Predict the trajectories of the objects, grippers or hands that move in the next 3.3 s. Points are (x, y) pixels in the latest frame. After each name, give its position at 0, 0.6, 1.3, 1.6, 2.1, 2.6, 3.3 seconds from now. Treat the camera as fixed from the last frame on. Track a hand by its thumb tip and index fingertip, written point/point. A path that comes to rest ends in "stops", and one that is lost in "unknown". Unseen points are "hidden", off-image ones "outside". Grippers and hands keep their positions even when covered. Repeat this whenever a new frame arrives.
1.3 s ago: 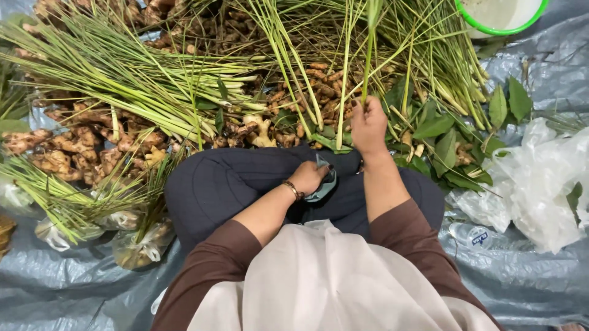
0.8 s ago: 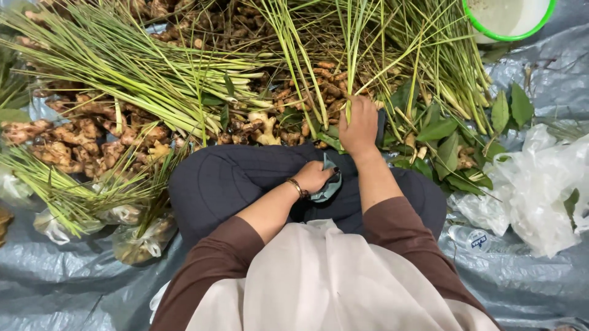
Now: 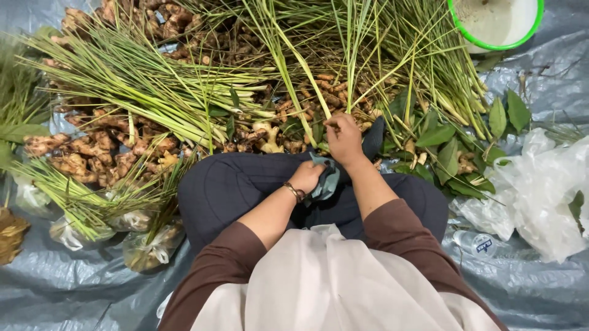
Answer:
blue-grey cloth: (325, 182) (306, 169) (290, 164) (267, 166) (240, 154) (289, 163) (285, 155)
lemongrass stalk: (303, 63) (320, 90) (279, 106) (221, 119) (187, 122) (247, 103) (238, 116)
thin strip of lemongrass peel: hidden hidden (319, 176) (300, 176) (368, 150) hidden hidden
left hand: (324, 165)/(325, 170) (314, 176)/(317, 171) (294, 157)/(299, 163) (247, 142)/(258, 144) (217, 139)/(229, 140) (278, 140)/(287, 142) (263, 134)/(274, 137)
right hand: (328, 127)/(326, 122) (325, 165)/(326, 156) (334, 170)/(331, 179) (337, 174)/(335, 187) (390, 127)/(385, 137) (307, 172)/(306, 163) (315, 159)/(320, 160)

